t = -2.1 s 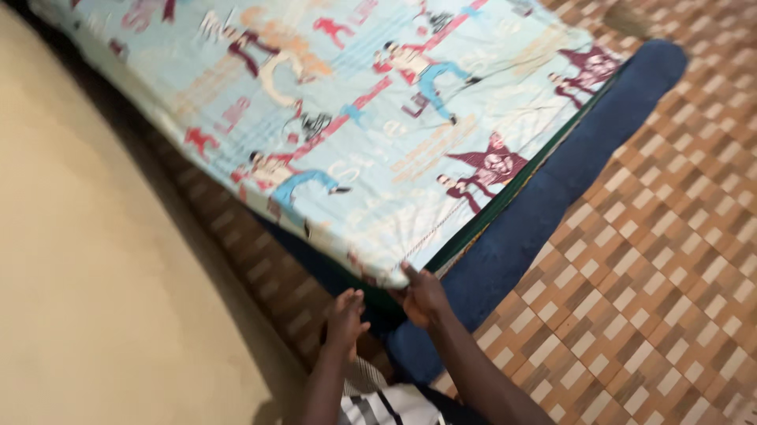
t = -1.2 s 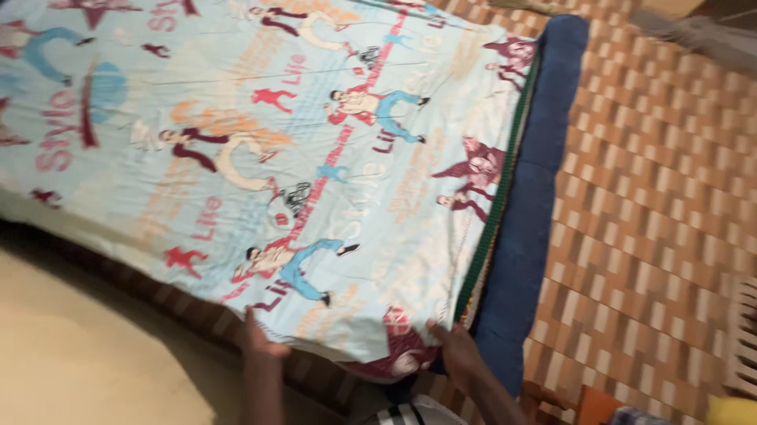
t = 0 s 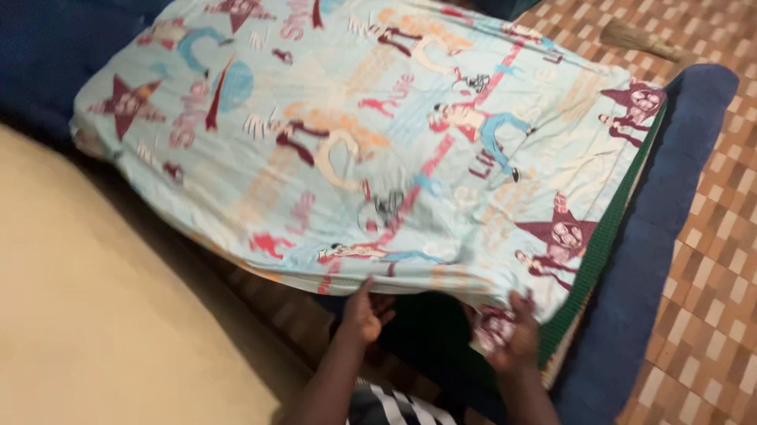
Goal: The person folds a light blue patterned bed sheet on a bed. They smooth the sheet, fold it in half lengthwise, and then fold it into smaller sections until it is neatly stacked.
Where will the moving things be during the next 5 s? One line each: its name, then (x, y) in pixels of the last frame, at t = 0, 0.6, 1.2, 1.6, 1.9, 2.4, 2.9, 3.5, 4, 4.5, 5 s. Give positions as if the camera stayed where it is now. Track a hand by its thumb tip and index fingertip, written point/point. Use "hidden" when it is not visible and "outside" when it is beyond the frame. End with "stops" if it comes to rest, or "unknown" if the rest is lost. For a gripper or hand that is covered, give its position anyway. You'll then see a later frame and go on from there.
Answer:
light blue patterned bed sheet: (349, 124) (353, 123) (379, 142) (356, 136) (341, 126) (360, 127) (283, 95) (256, 69) (283, 81) (306, 83) (368, 91)
left hand: (367, 282)/(376, 284) (275, 239)/(288, 234) (277, 227)/(294, 222) (222, 204)/(237, 199) (173, 182)/(185, 187) (173, 171)/(185, 170) (215, 164)/(228, 165) (158, 138)/(173, 140) (176, 142)/(174, 137) (209, 158)/(223, 158) (143, 139)/(146, 139)
right hand: (511, 298)/(499, 289) (637, 336)/(599, 300) (338, 252)/(323, 257) (384, 238)/(376, 236) (378, 217)/(366, 215) (345, 213)/(340, 217) (206, 184)/(216, 158) (222, 130)/(227, 127) (203, 170)/(216, 161) (219, 152)/(225, 136) (296, 205)/(308, 213)

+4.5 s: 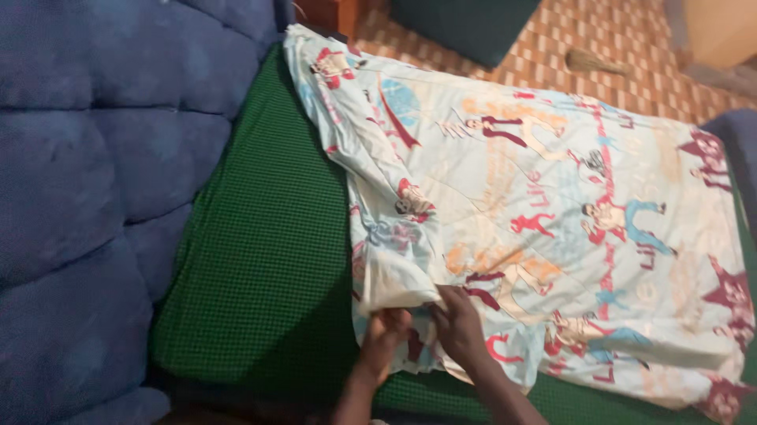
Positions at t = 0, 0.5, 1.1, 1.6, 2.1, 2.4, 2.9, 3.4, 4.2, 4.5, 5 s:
light blue patterned bed sheet: (538, 224) (542, 199) (525, 212) (471, 211) (500, 212) (509, 227) (540, 252) (519, 228) (616, 262) (734, 309) outside
left hand: (414, 318)/(413, 307) (285, 294)/(274, 287) (201, 309)/(200, 295) (370, 330)/(373, 339) (425, 335)/(429, 328) (447, 361)/(445, 352) outside (579, 399)/(578, 389) outside outside outside
right hand: (430, 310)/(430, 289) (457, 325)/(461, 327) (522, 316)/(508, 314) (480, 334)/(478, 335) (529, 353)/(506, 350) (572, 355)/(560, 345) outside/(624, 414) (614, 392)/(584, 395) outside outside outside

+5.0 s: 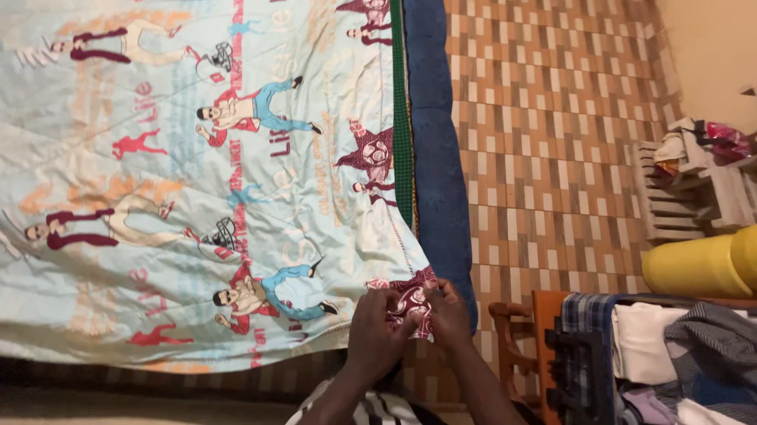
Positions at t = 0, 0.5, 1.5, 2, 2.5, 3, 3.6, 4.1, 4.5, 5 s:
light blue patterned bed sheet: (177, 165) (165, 195) (212, 180) (227, 163) (252, 125) (223, 123) (237, 94) (247, 55) (259, 51) outside
left hand: (417, 312)/(395, 295) (380, 289)/(368, 278) (415, 326)/(406, 320) (421, 270)/(428, 264) (413, 207)/(413, 199) (397, 188)/(394, 183) (393, 165)/(385, 165) (410, 73)/(406, 75) (380, 55)/(381, 70) outside
right hand: (429, 283)/(423, 285) (388, 343)/(383, 350) (395, 218)/(384, 227) (391, 237)/(398, 239) (420, 164)/(426, 171) (403, 123)/(407, 122) (366, 49)/(371, 54) (390, 20)/(393, 18) (397, 3)/(398, 7) outside

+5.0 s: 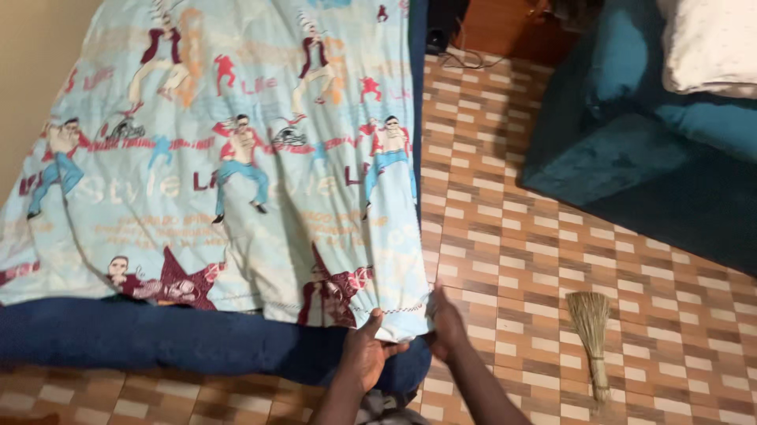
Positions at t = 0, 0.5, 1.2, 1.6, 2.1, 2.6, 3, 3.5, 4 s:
light blue patterned bed sheet: (237, 136) (288, 124) (290, 106) (244, 119) stops
left hand: (374, 310)/(384, 305) (426, 271)/(438, 283) (447, 299)/(438, 303) (459, 192)/(453, 193) (452, 68)/(450, 73) outside outside outside outside
right hand: (435, 284)/(417, 292) (466, 256)/(463, 268) (512, 223)/(507, 222) (526, 167)/(519, 167) (508, 51)/(503, 58) outside outside outside outside

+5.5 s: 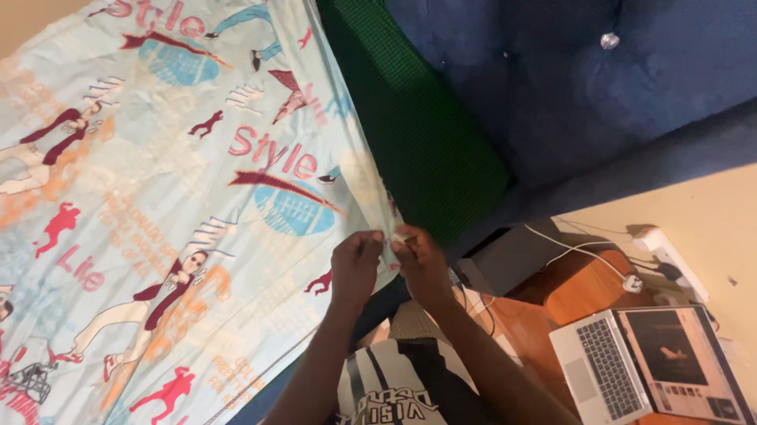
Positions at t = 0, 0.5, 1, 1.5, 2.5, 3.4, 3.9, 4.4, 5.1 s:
light blue patterned bed sheet: (166, 207) (146, 244) (85, 282) (18, 358) outside outside outside outside outside
left hand: (382, 237)/(384, 238) (360, 311)/(360, 329) (336, 324)/(328, 328) (291, 400)/(280, 396) outside outside outside outside outside
right hand: (398, 242)/(399, 234) (369, 329)/(367, 332) (361, 299)/(359, 301) (296, 239)/(298, 246) (49, 334)/(59, 336) outside outside outside outside

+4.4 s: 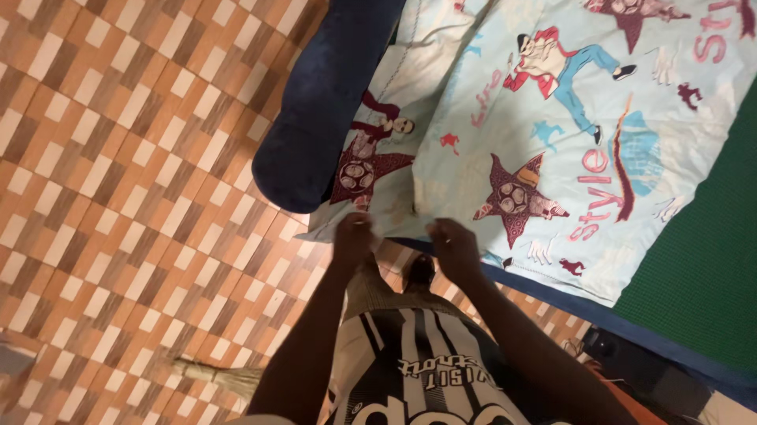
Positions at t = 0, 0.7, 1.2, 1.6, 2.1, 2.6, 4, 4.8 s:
light blue patterned bed sheet: (538, 124) (545, 106) (598, 90) (633, 103) (643, 80) (597, 32) (579, 5) (574, 19)
left hand: (369, 227)/(367, 219) (346, 209)/(341, 205) (502, 214)/(507, 217) (524, 198)/(529, 207) (537, 212)/(528, 217) (442, 158)/(439, 162) (510, 54)/(495, 74) (445, 58)/(452, 58)
right hand: (435, 232)/(436, 228) (489, 191)/(493, 190) (523, 231)/(528, 212) (534, 239)/(545, 220) (528, 236)/(498, 237) (484, 209)/(468, 203) (456, 205)/(446, 205) (458, 220)/(444, 218)

